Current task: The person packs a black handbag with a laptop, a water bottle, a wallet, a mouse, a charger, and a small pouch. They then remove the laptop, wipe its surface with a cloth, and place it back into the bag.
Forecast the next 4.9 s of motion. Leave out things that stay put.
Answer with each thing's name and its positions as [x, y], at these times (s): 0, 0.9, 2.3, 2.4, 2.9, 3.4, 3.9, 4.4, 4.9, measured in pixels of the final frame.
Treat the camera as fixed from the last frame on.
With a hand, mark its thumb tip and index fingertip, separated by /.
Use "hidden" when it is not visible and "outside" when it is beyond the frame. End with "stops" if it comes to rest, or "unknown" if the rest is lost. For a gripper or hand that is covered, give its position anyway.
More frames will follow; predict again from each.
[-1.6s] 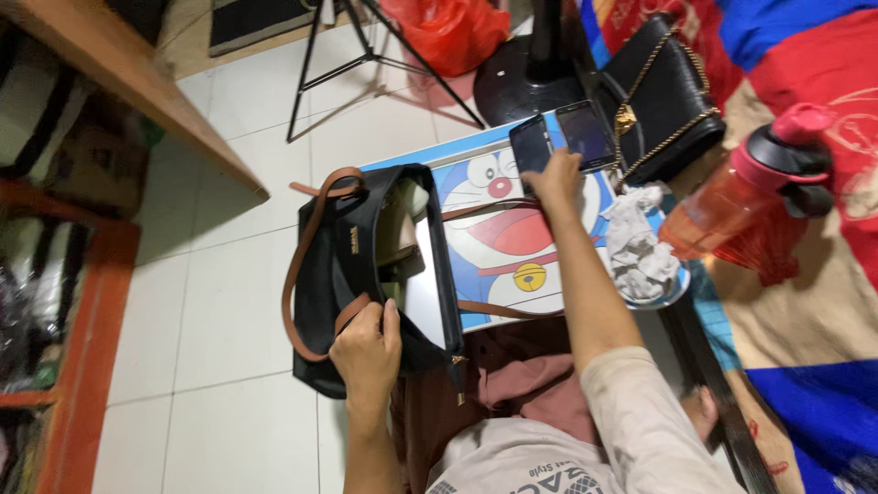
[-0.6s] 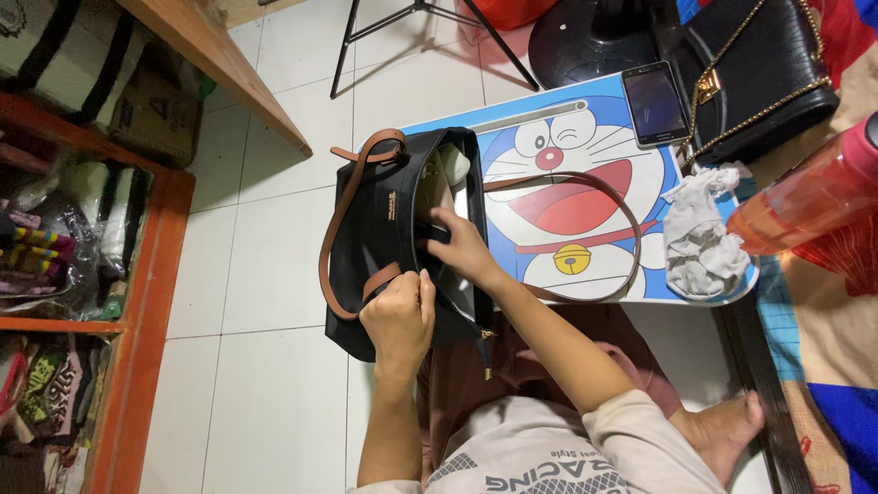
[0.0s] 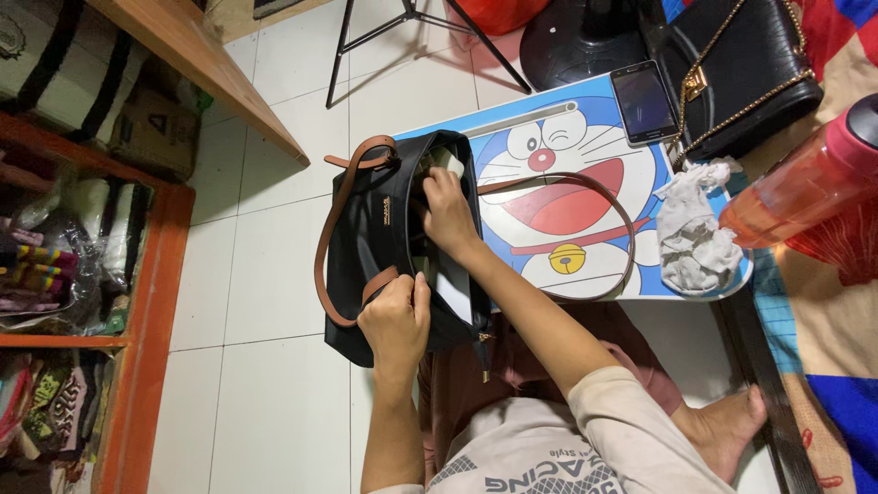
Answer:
black smartphone: [424, 229] [429, 210] stops
dark smartphone with silver edge: [643, 103] [641, 90] [463, 292] [458, 293] hidden hidden hidden hidden hidden
left hand: [419, 273]/[414, 301] [419, 275]/[415, 302] [420, 267]/[413, 293] [421, 267]/[414, 293] [429, 266]/[421, 292] [437, 266]/[425, 291] [452, 259]/[413, 237] [448, 277]/[408, 248] [444, 284]/[406, 253]
right hand: [431, 202]/[427, 185] [610, 127]/[655, 96] [467, 314]/[443, 281] [464, 312]/[436, 282] [453, 317]/[432, 296] [442, 301]/[425, 282] [503, 242]/[514, 213] [863, 126]/outside [769, 181]/[867, 100]

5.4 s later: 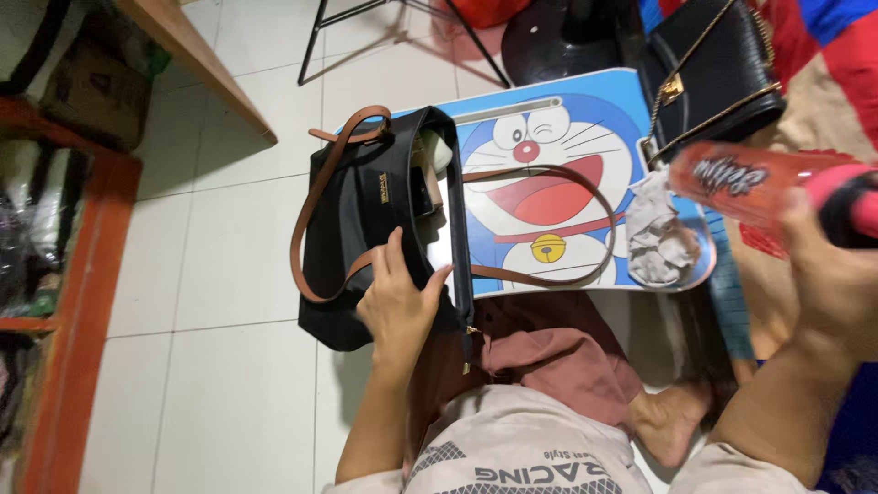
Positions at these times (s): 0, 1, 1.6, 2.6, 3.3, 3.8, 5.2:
pink water bottle: [775, 189] [469, 225] [447, 217] [442, 235] [447, 233] [467, 224] [457, 230]
small white crumpled tissue: [652, 189] [652, 189] [652, 189] [652, 189] [652, 189] [652, 189] [674, 174]
left hand: [446, 269]/[395, 234] [400, 243]/[398, 272] [414, 250]/[414, 268] [409, 257]/[397, 250] [307, 284]/[324, 287] [322, 281]/[332, 285] [371, 311]/[325, 290]
right hand: [796, 211]/[821, 215] [489, 215]/[517, 201] [425, 215]/[456, 199] [469, 228]/[467, 202] [466, 238]/[467, 211] [472, 224]/[473, 203] [665, 177]/[684, 160]

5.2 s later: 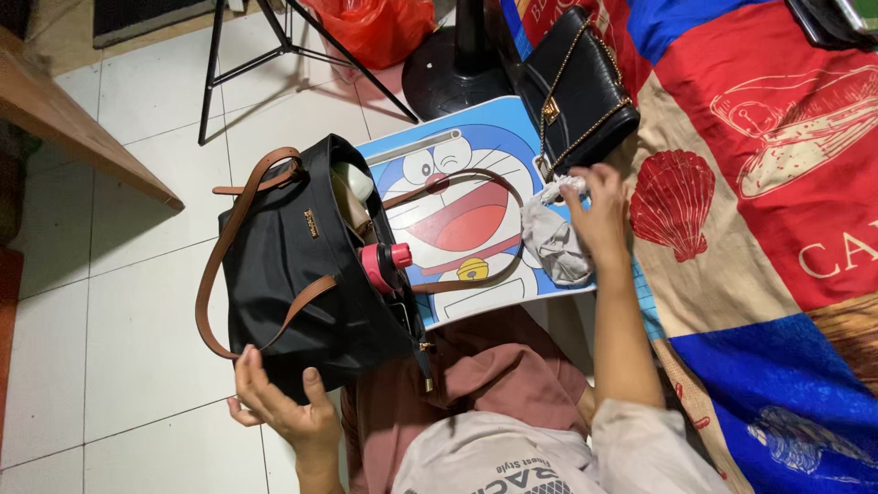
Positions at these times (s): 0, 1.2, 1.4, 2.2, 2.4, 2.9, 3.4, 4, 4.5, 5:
small white crumpled tissue: [567, 188] [579, 361] [560, 367] [478, 394] stops
light grey wiping cloth: [556, 244] [556, 244] [556, 244] [546, 231] [589, 198] [622, 274] [610, 249] [578, 239] [578, 239] [562, 219]
left hand: [309, 365]/[256, 353] [397, 366]/[354, 340] [398, 365]/[355, 339] [396, 363]/[352, 337] [393, 361]/[349, 335] [394, 357]/[351, 331] [386, 358]/[342, 335] [375, 360]/[329, 338] [374, 359]/[326, 339] [381, 364]/[333, 341]
right hand: [561, 191]/[573, 175] [563, 317]/[551, 311] [548, 319]/[533, 320] [557, 255]/[540, 229] [594, 228]/[588, 196] [608, 300]/[620, 271] [602, 282]/[604, 248] [579, 150]/[616, 154] [590, 134]/[624, 137] [555, 241]/[584, 207]

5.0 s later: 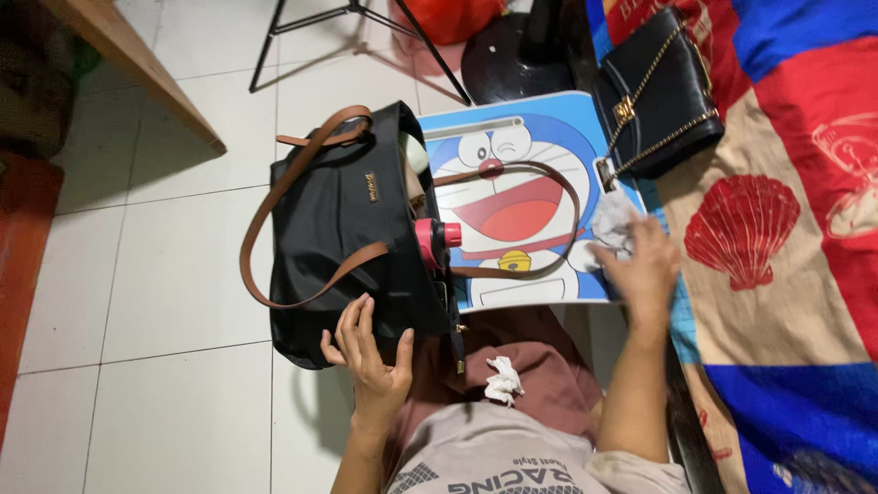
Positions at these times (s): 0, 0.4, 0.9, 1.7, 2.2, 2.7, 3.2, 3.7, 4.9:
pink water bottle: [434, 239] [434, 239] [434, 239] [445, 239] [515, 233] [720, 185] [697, 156] [736, 129] [736, 129]
light grey wiping cloth: [613, 224] [545, 275] [481, 388] stops
left hand: [410, 332]/[370, 300] [417, 329]/[379, 296] [420, 327]/[381, 293] [425, 287]/[401, 248] [417, 286]/[397, 252] [425, 286]/[403, 255] [426, 287]/[401, 256] [412, 282]/[387, 257] [416, 283]/[393, 258]
right hand: [595, 246]/[632, 217] [556, 312]/[551, 287] [493, 367]/[482, 349] [444, 239]/[457, 221] [579, 224]/[596, 201] [729, 169]/[803, 132] [707, 138]/[803, 85] [695, 147]/[765, 114] [558, 181]/[553, 178]

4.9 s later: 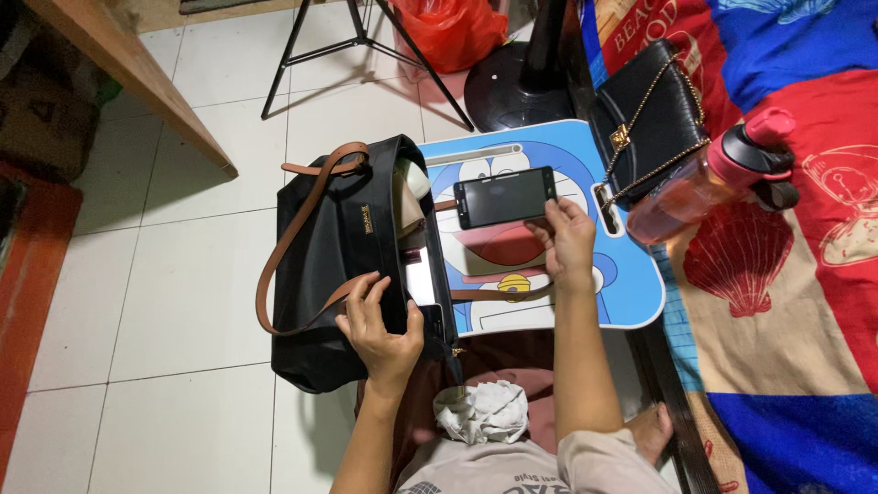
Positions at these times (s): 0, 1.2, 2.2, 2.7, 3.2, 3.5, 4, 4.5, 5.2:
black smartphone: [505, 198] [557, 131] [572, 147] stops
beige wallet: [409, 209] [409, 209] [426, 209] [622, 220] [625, 215] stops
white charger plug: hidden hidden [443, 200] [592, 209] [592, 220] [584, 218] [575, 268] [577, 284] [577, 284]
left hand: [411, 304]/[388, 280] [418, 302]/[396, 277] [407, 296]/[393, 282] [408, 296]/[396, 282] [412, 299]/[400, 286] stops
right hand: [552, 202]/[547, 199] [537, 156]/[561, 132] [444, 218]/[445, 208] [637, 257]/[663, 240] [628, 250]/[663, 234] [587, 255]/[603, 210] [561, 278]/[588, 258] [629, 245]/[674, 233] [633, 245]/[660, 235]

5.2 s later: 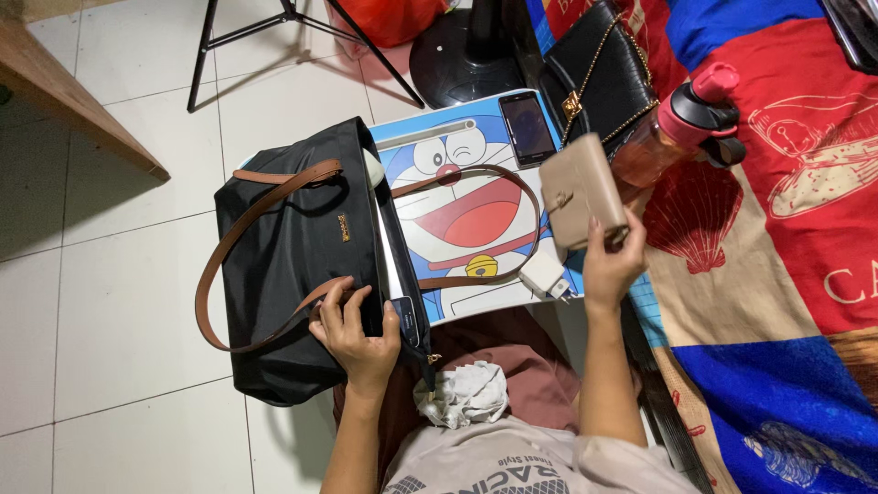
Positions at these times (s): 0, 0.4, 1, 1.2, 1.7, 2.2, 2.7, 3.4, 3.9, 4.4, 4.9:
black tote bag with brown handles: [320, 263] [321, 269] [318, 268] [319, 267] [315, 269] [314, 264] [318, 261] [327, 255] [323, 258] [317, 257] [321, 244]
black smartphone: [527, 128] [527, 128] [527, 128] [527, 128] [482, 128] [494, 147] stops
beige wallet: [582, 191] [550, 113] [547, 122] stops
pale mint computer mouse: [373, 167] [373, 167] [373, 167] [373, 167] [373, 167] [373, 167] [377, 175] [584, 237] stops
left hand: [387, 306]/[370, 293] [389, 308]/[370, 293] [391, 309]/[372, 294] [391, 308]/[372, 294] [360, 310]/[350, 299] [341, 306]/[339, 298] [345, 303]/[340, 294] [365, 284]/[345, 255] [343, 290]/[322, 262] [418, 348]/[411, 328] [396, 328]/[394, 328]
right hand: [594, 223]/[619, 211] [561, 149]/[577, 127] [556, 144]/[585, 127] [549, 135]/[569, 110] [473, 164]/[490, 135] [373, 178]/[384, 148] [380, 183]/[391, 168] [585, 259]/[610, 247] [523, 284]/[524, 265] [496, 281]/[487, 265] [485, 292]/[491, 272]

